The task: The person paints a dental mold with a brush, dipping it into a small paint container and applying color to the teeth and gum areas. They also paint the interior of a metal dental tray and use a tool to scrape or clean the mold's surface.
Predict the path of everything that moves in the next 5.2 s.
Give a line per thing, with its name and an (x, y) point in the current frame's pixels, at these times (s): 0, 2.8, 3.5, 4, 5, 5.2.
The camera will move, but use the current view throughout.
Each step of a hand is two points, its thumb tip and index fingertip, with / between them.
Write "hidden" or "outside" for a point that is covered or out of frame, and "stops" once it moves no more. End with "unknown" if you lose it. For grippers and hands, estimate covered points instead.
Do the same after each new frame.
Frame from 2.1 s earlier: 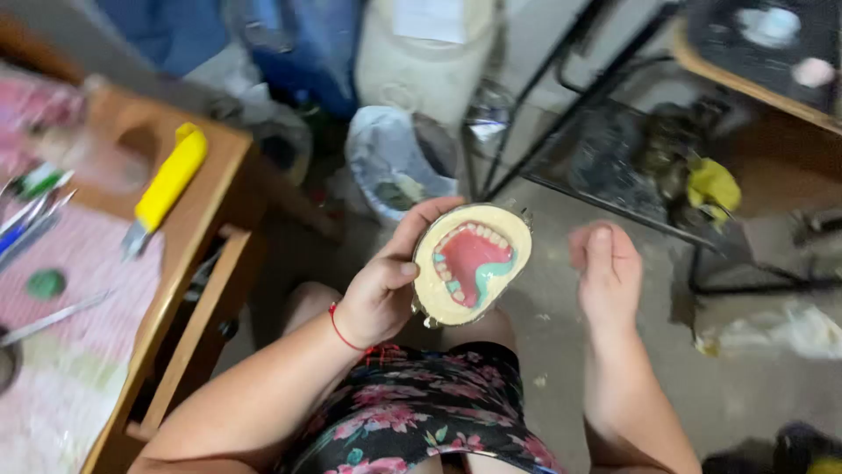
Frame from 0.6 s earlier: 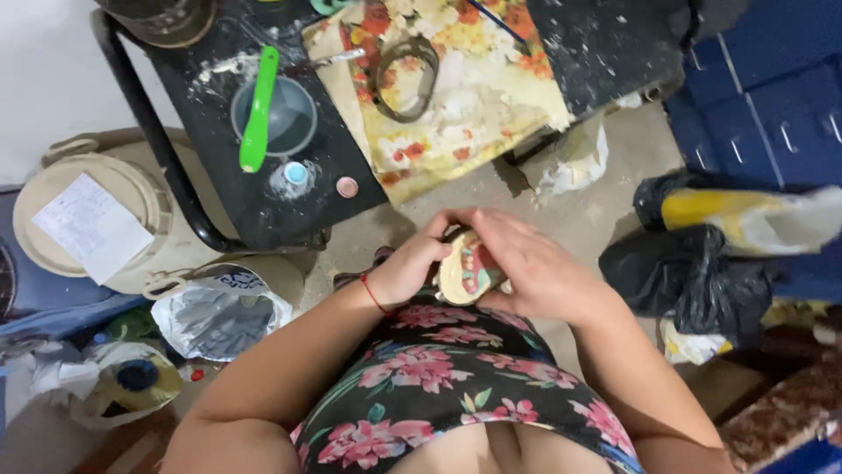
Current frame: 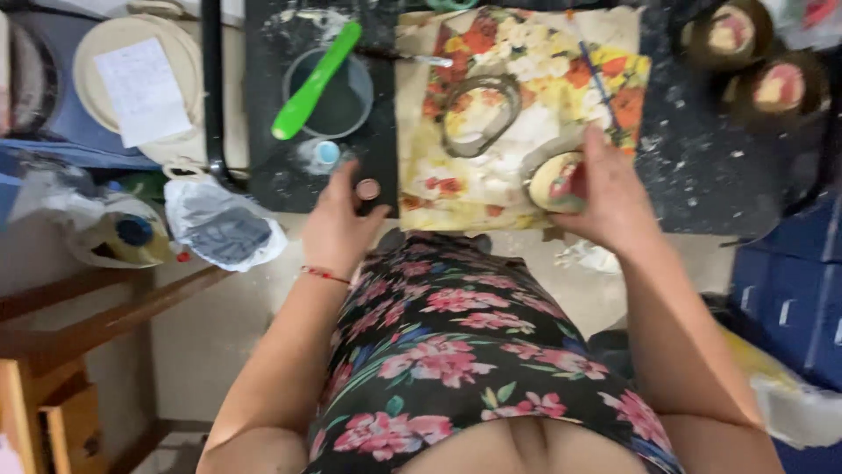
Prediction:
small pink paint container: (368, 190) outside outside outside outside outside
left hand: (385, 210)/(356, 165) outside outside outside outside outside
right hand: (552, 221)/(589, 129) outside outside outside outside outside

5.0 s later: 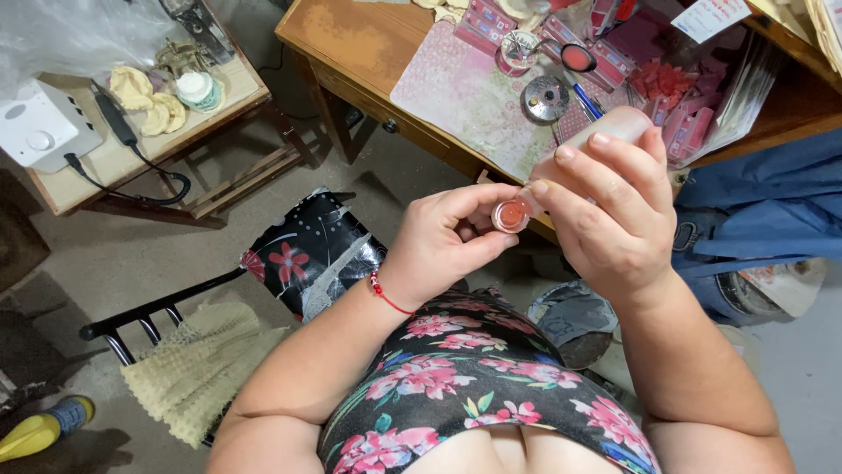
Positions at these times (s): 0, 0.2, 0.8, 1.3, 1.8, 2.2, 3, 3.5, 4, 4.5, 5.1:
small pink paint container: (510, 215) (497, 209) (369, 218) (378, 239) (451, 268) (523, 386) outside outside outside outside outside
translucent plastic squeeze bottle: (588, 147) (568, 146) outside outside hidden hidden hidden hidden hidden hidden hidden
left hand: (513, 238)/(521, 196) (500, 234)/(506, 190) (379, 237)/(369, 202) (391, 250)/(375, 223) (454, 286)/(459, 254) (505, 401)/(534, 385) outside outside outside outside outside
right hand: (546, 194)/(536, 189) (529, 191)/(525, 179) outside outside (577, 276)/(570, 270) outside outside outside outside outside outside

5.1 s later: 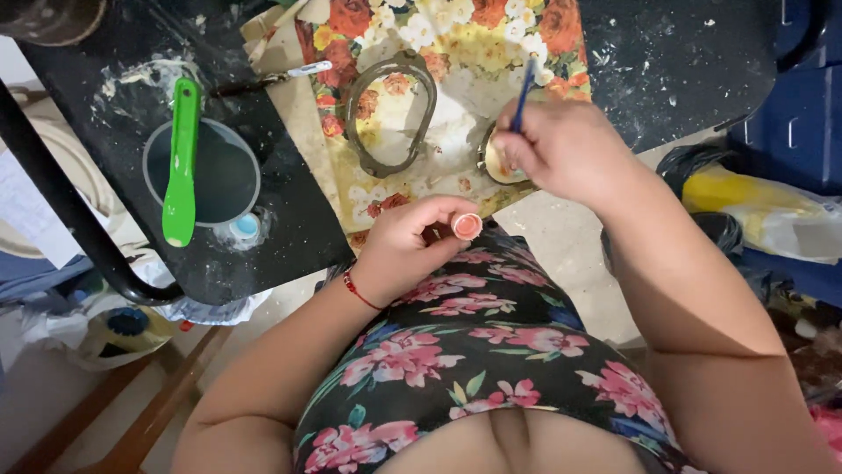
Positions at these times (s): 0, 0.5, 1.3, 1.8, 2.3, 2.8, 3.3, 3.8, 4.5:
small pink paint container: (467, 226) (465, 236) (465, 236) (471, 239) (465, 239) (468, 240) (480, 236) (490, 239) (498, 224)
blue-handled paintbrush: (522, 101) (527, 105) (557, 120) (519, 78) (486, 61) (534, 75) (617, 192) (621, 188) (591, 296)
left hand: (460, 239)/(474, 211) (459, 248)/(471, 221) (463, 250)/(473, 223) (463, 250)/(476, 224) (458, 251)/(471, 226) (463, 252)/(475, 225) (477, 253)/(490, 218) (490, 256)/(503, 223) (502, 241)/(505, 203)
right hand: (498, 125)/(507, 133) (506, 115)/(509, 124) (521, 128)/(523, 138) (485, 111)/(514, 118) (466, 96)/(507, 91) (492, 105)/(510, 107) (558, 177)/(550, 180) (579, 174)/(566, 175) (541, 272)/(530, 255)

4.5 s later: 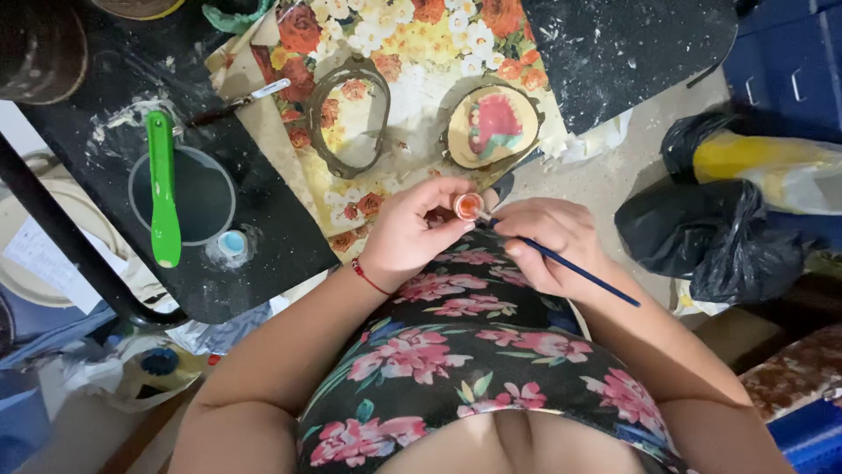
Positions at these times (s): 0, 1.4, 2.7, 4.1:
small pink paint container: (468, 207) (432, 209) (466, 209) (465, 212)
blue-handled paintbrush: (559, 259) (469, 9) (624, 139) (591, 155)
left hand: (475, 222)/(471, 185) (436, 224)/(434, 194) (468, 225)/(474, 192) (467, 228)/(473, 193)
right hand: (505, 242)/(496, 229) (451, 41)/(473, 42) (574, 126)/(557, 134) (548, 144)/(535, 151)

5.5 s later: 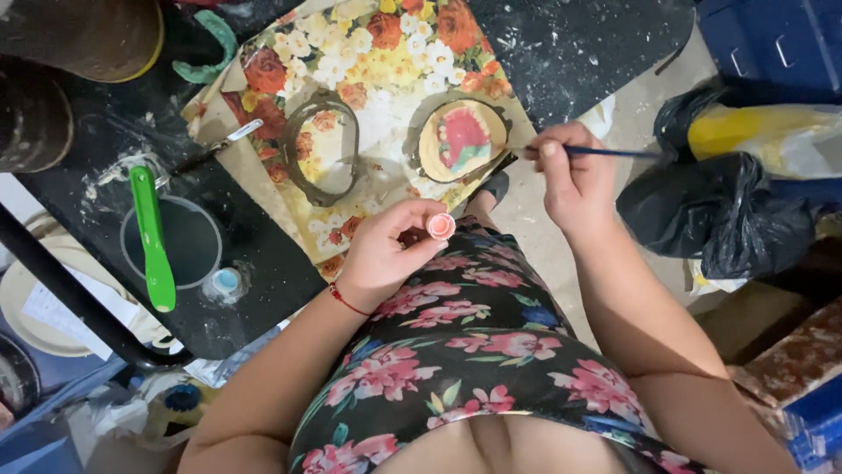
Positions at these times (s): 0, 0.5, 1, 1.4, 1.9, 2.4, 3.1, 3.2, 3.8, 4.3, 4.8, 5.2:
small pink paint container: (441, 226) (455, 226) (458, 228) (455, 226) (458, 227) (459, 222) (452, 225) (449, 226) (437, 234) (402, 244) (388, 242) (392, 240)
blue-handled paintbrush: (585, 150) (594, 139) (569, 169) (548, 206) (548, 219) (546, 275) (570, 136) (573, 167) (586, 114) (417, 67) (473, 24) (490, 169)
left hand: (446, 240)/(447, 208) (450, 242)/(454, 207) (453, 242)/(458, 210) (451, 244)/(455, 211) (456, 240)/(456, 207) (463, 229)/(461, 192) (453, 237)/(454, 203) (451, 238)/(451, 205) (446, 244)/(443, 213) (430, 247)/(425, 219) (421, 246)/(416, 218) (424, 243)/(418, 208)
right hand: (541, 138)/(528, 142) (553, 131)/(539, 138) (524, 151)/(517, 154) (511, 179)/(503, 173) (520, 197)/(509, 189) (497, 258)/(485, 244) (525, 125)/(516, 126) (528, 149)/(521, 154) (533, 113)/(527, 127) (410, 96)/(415, 108) (456, 51)/(466, 63) (446, 173)/(444, 176)

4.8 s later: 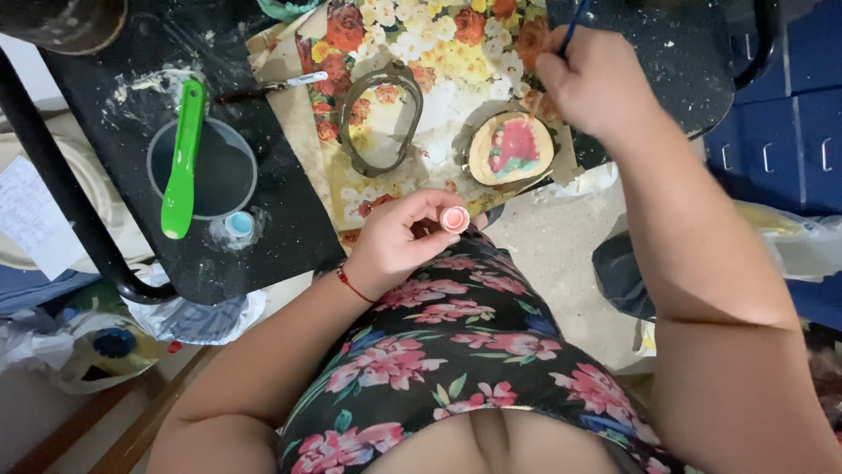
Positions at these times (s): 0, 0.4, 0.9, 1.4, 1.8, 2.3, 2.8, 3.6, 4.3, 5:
small pink paint container: (454, 219) (459, 217) (462, 219) (469, 220) (472, 220) (405, 223) (296, 237) (278, 253) (261, 268) (261, 268)
blue-handled paintbrush: (566, 42) (548, 179) (573, 211) (575, 201) (619, 180) (589, 251) (375, 122) (232, 381) outside (199, 362)
oval metal flask ring: (382, 120) (382, 120) (382, 120) (382, 120) (382, 120) (382, 120) (372, 131) (280, 364) outside (35, 465)
left hand: (457, 236)/(461, 208) (462, 233)/(467, 198) (465, 235)/(470, 202) (468, 237)/(474, 205) (466, 236)/(472, 205) (419, 237)/(395, 211) (310, 241)/(296, 218) (247, 406)/(192, 372) outside outside
right hand: (541, 63)/(546, 77) (505, 172)/(501, 175) (535, 186)/(526, 190) (550, 175)/(541, 178) (582, 157)/(567, 152) (566, 213)/(551, 199) (400, 191)/(339, 107) (283, 395)/(207, 354) outside (162, 362)/(142, 352)

